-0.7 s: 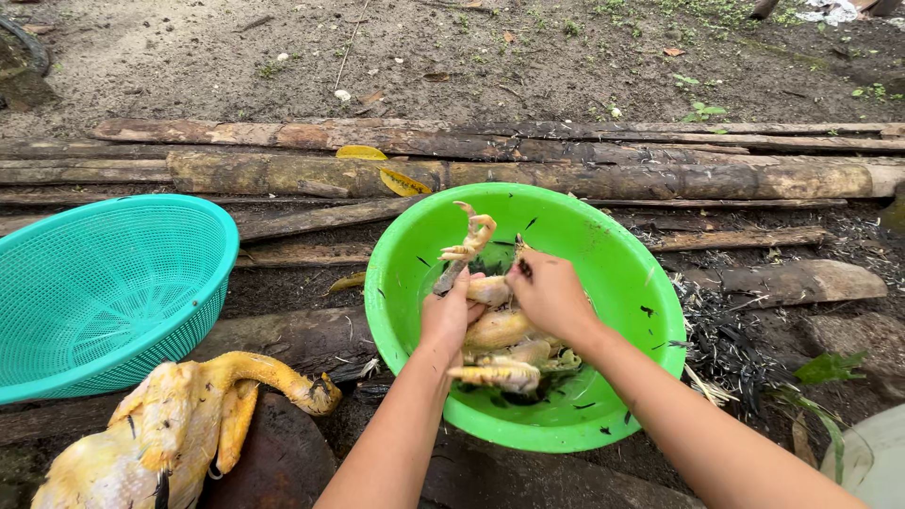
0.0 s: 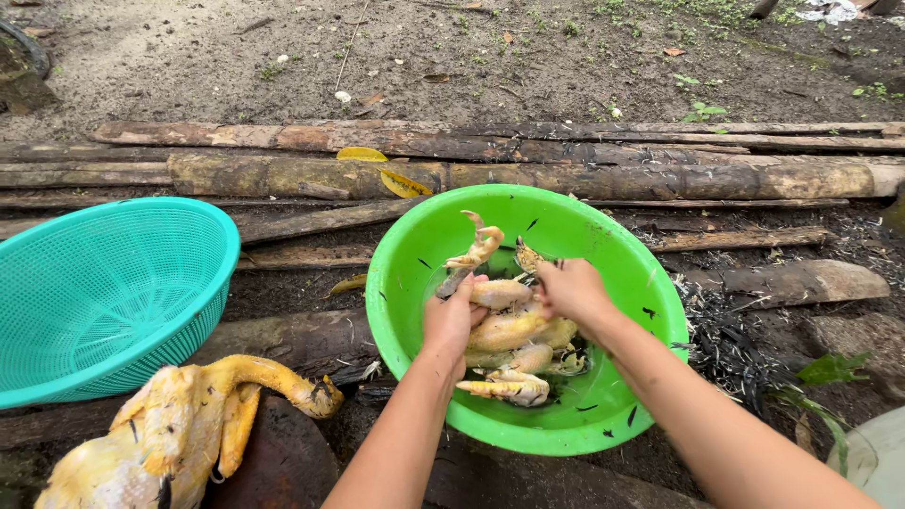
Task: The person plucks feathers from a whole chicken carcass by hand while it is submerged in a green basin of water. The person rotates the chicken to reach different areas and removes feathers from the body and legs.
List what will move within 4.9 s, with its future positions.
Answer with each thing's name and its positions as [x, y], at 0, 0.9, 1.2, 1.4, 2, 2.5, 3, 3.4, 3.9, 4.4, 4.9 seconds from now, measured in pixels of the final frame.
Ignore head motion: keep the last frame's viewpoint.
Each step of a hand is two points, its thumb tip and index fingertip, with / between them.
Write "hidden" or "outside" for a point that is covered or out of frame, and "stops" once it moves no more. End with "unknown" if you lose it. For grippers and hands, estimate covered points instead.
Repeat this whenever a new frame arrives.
left hand: [468, 280]/[481, 280] [491, 294]/[495, 271] [493, 295]/[495, 268] [493, 293]/[496, 267] [485, 287]/[490, 285] [466, 280]/[473, 283] [452, 274]/[470, 278] [459, 280]/[474, 276] [464, 282]/[475, 277] [461, 280]/[472, 281] [478, 284]/[485, 282]
right hand: [537, 269]/[539, 291] [548, 284]/[542, 303] [523, 287]/[524, 284] [516, 291]/[514, 288] [541, 290]/[556, 280] [543, 276]/[542, 293] [503, 295]/[516, 296] [517, 295]/[528, 301] [555, 298]/[585, 318] [574, 263]/[577, 280] [542, 272]/[541, 284]

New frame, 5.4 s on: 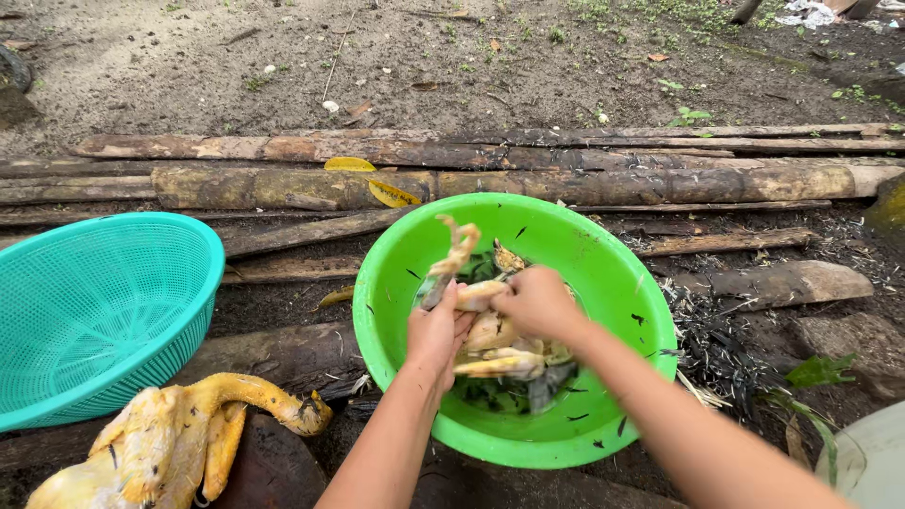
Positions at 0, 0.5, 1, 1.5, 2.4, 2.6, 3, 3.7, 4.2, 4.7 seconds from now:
pale plucked chicken carcass: [495, 327] [494, 334] [500, 330] [503, 329] [501, 336] [495, 334] [493, 334] [504, 329] [535, 340] [658, 302]
left hand: [455, 285]/[470, 289] [450, 286]/[465, 287] [449, 288]/[464, 288] [446, 286]/[463, 288] [441, 286]/[467, 286] [442, 288]/[467, 285] [430, 282]/[462, 289] [410, 283]/[454, 292] [453, 294]/[489, 304] [545, 351]/[543, 276]
right hand: [499, 301]/[511, 311] [508, 306]/[512, 309] [512, 293]/[517, 303] [506, 294]/[519, 306] [513, 307]/[525, 314] [501, 314]/[515, 317] [496, 318]/[506, 322] [582, 306]/[583, 306] [574, 286]/[568, 287] [762, 191]/[743, 205]

